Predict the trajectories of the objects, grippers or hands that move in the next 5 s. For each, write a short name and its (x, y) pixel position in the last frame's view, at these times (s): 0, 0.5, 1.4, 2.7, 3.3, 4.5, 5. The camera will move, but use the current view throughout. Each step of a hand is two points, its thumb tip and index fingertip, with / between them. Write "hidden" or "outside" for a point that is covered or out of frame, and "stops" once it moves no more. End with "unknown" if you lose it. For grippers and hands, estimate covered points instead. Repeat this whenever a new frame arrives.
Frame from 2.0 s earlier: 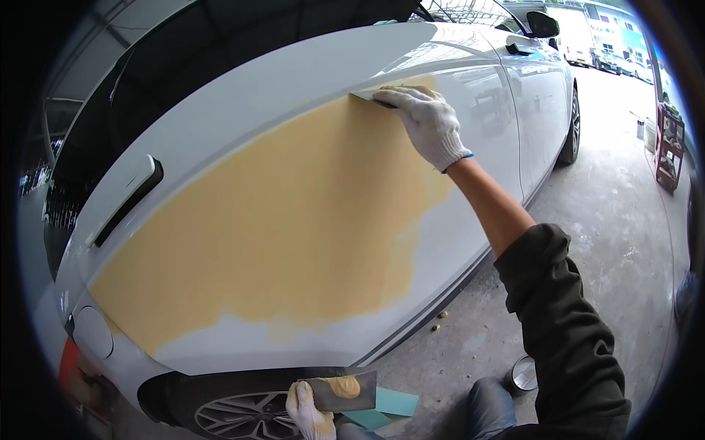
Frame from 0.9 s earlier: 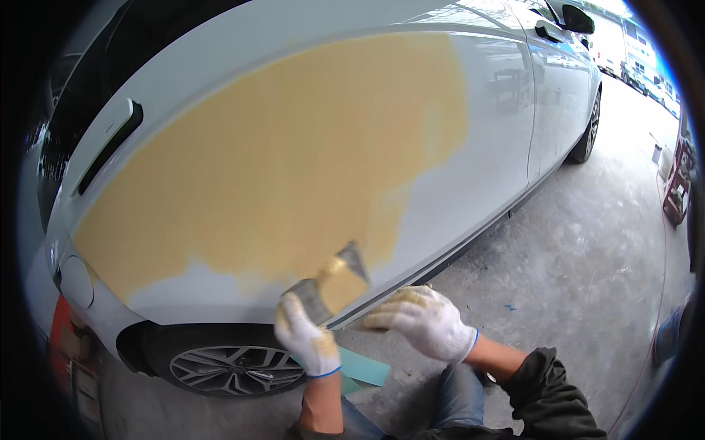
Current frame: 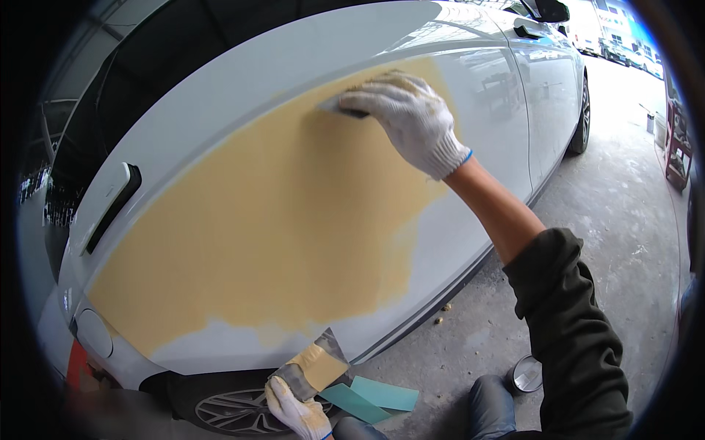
wide dark metal putty scraper: (350, 102) (365, 155) (381, 284) (388, 335) (357, 84) (378, 264) (381, 310)
narrow metal scraper with yellow filler: (312, 367) (310, 372) (305, 377) (338, 314) (309, 349) (306, 361) (364, 338)
left hand: (272, 385)/(273, 374) (283, 383)/(276, 377) (283, 387)/(270, 381) (297, 321)/(308, 317) (273, 357)/(271, 351) (270, 363)/(277, 358) (327, 326)/(334, 326)
right hand: (375, 107)/(353, 97) (382, 172)/(360, 164) (375, 302)/(370, 292) (402, 336)/(381, 323) (372, 97)/(350, 88) (378, 283)/(368, 271) (397, 315)/(380, 301)

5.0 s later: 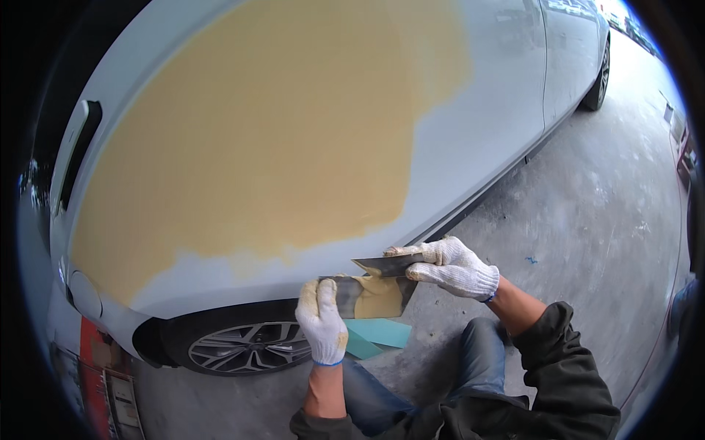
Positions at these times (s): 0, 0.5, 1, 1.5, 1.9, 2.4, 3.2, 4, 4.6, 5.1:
wide dark metal putty scraper: (389, 265) (353, 4) outside (357, 102) (367, 190) (354, 243) (417, 59) outside (378, 66) (392, 173)
narrow metal scraper with yellow filler: (367, 297) (303, 308) (295, 313) (299, 313) (297, 316) (300, 321) (304, 324) (305, 317) (311, 312) (308, 318)
left hand: (324, 283)/(332, 281) (275, 319)/(253, 307) (248, 320)/(260, 313) (254, 315)/(266, 310) (252, 317)/(265, 313) (259, 315)/(270, 313) (261, 326)/(264, 319) (259, 316)/(275, 310) (267, 310)/(277, 306) (266, 314)/(275, 312)
right hand: (408, 273)/(387, 253) (392, 9)/outside outside (376, 127)/(350, 112) (370, 215)/(356, 201) (372, 258)/(356, 243) (432, 74)/(413, 59) outside (395, 91)/(370, 74) (395, 196)/(381, 186)

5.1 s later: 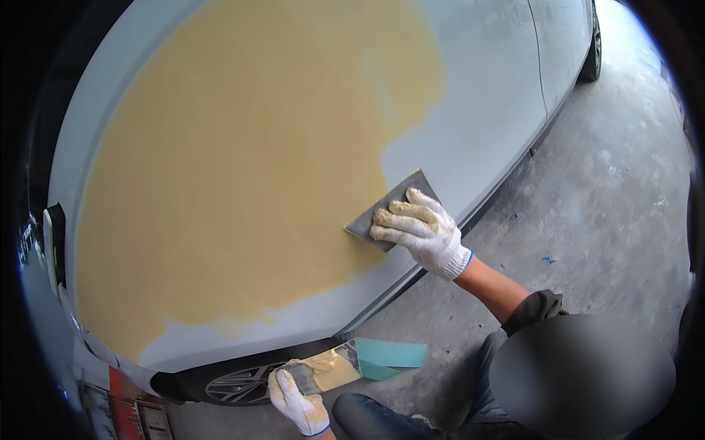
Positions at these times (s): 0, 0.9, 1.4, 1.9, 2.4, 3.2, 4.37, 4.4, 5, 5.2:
wide dark metal putty scraper: (389, 210) (368, 348) (429, 319) (410, 341) (401, 345) (418, 310) outside outside outside (338, 58)
narrow metal scraper with yellow filler: (323, 370) (362, 368) (362, 383) (346, 380) (377, 353) (358, 329) (313, 359) (313, 357) (321, 353) (321, 351)
left hand: (279, 372)/(289, 367) (316, 362)/(328, 361) (318, 377)/(327, 373) (308, 383)/(321, 375) (373, 383)/(375, 371) (304, 333)/(321, 332) (273, 372)/(289, 366) (274, 372)/(289, 366) (282, 363)/(297, 359) (281, 360)/(296, 357)
right hand: (397, 235)/(378, 230) (395, 351)/(369, 329) (439, 319)/(428, 305) (416, 330)/(411, 323) (409, 331)/(404, 328) (443, 328)/(410, 322) outside outside (323, 7)/outside (368, 82)/(324, 71)

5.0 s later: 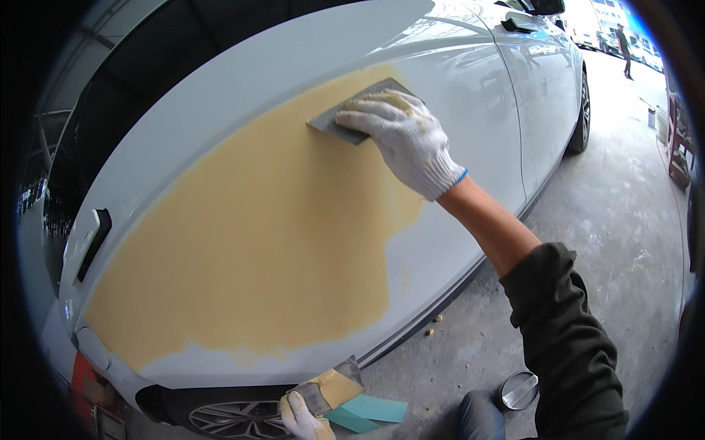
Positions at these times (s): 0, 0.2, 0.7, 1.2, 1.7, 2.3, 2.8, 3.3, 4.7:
wide dark metal putty scraper: (352, 112) (377, 165) (404, 167) (378, 81) (412, 194) (418, 333) (419, 335) (431, 202) (488, 334)
narrow metal scraper with yellow filler: (328, 388) (328, 388) (331, 384) (335, 379) (339, 378) (370, 356) (353, 326) (326, 366) (387, 368)
left hand: (294, 393)/(306, 393) (293, 392)/(305, 392) (294, 387)/(306, 387) (309, 388)/(303, 380) (318, 389)/(304, 377) (324, 341)/(333, 333) (313, 338)/(318, 327) (290, 377)/(297, 373) (342, 371)/(355, 367)
right hand: (374, 127)/(348, 114) (395, 185)/(367, 174) (421, 182)/(401, 171) (390, 95)/(374, 81) (420, 211)/(401, 200) (441, 337)/(419, 327) (416, 363)/(389, 362) (436, 222)/(418, 210) (497, 328)/(494, 317)

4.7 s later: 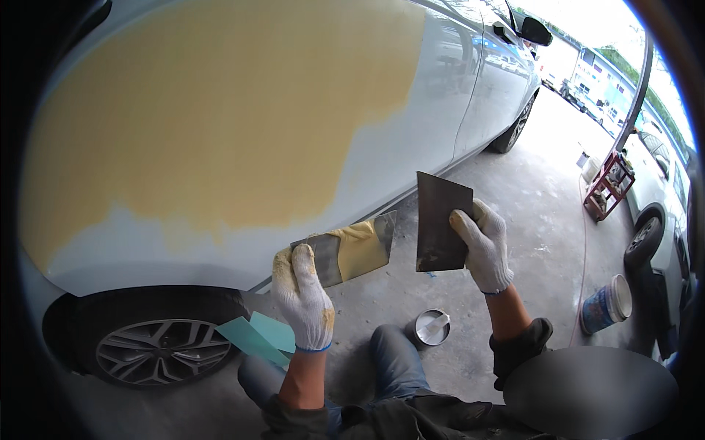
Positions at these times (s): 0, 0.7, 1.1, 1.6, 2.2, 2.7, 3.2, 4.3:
wide dark metal putty scraper: (443, 223) (415, 246) (402, 289) (382, 289) (409, 12) (403, 10) (377, 119) (353, 278)
narrow metal scraper with yellow filler: (347, 250) (380, 301) (352, 308) (347, 253) (282, 274) (284, 273) (284, 276) (327, 280)
left hand: (299, 251)/(309, 251) (344, 294)/(349, 290) (302, 292)/(309, 293) (300, 245)/(310, 249) (262, 254)/(272, 257) (267, 249)/(275, 253) (271, 248)/(277, 255) (327, 293)/(336, 293)
right hand: (454, 214)/(447, 211) (424, 248)/(415, 242) (407, 296)/(398, 284) (394, 302)/(376, 291) (417, 25)/(415, 11) (414, 26)/(407, 11) (385, 133)/(380, 116) (376, 260)/(368, 260)

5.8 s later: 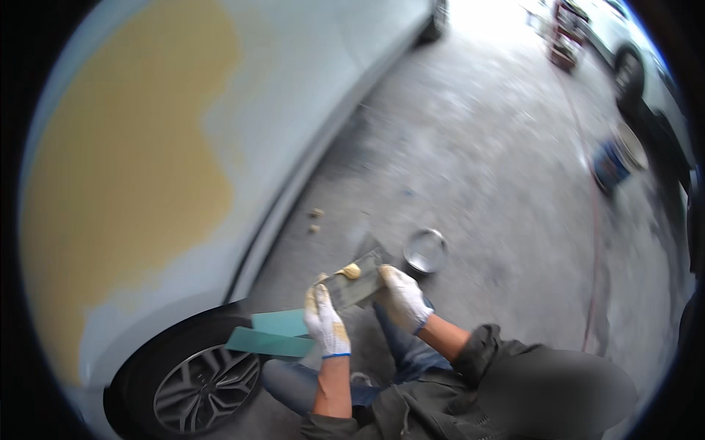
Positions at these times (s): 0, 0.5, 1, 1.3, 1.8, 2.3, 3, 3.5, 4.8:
wide dark metal putty scraper: (377, 264) (433, 245) (440, 238) (427, 241) (427, 241) hidden hidden hidden hidden
narrow metal scraper with yellow filler: (352, 283) (419, 264) (432, 253) (427, 253) (427, 253) hidden hidden hidden hidden
long mint-green plastic spreader: (281, 322) (281, 322) (281, 322) (281, 322) (297, 309) (291, 252) (189, 39) (166, 27) (178, 57)
left hand: (319, 288)/(325, 280) (360, 268)/(355, 258) (253, 355)/(251, 352) (307, 347)/(311, 345) (327, 316)/(330, 317) (295, 308)/(290, 314) (167, 66)/(181, 33) (133, 59)/(146, 25) (159, 92)/(164, 64)
right hand: (385, 269)/(373, 272) (439, 252)/(434, 255) (453, 239)/(459, 234) (438, 235)/(437, 227) (412, 239)/(408, 230) (342, 256)/(315, 256) (225, 8)/outside outside (218, 31)/(192, 23)

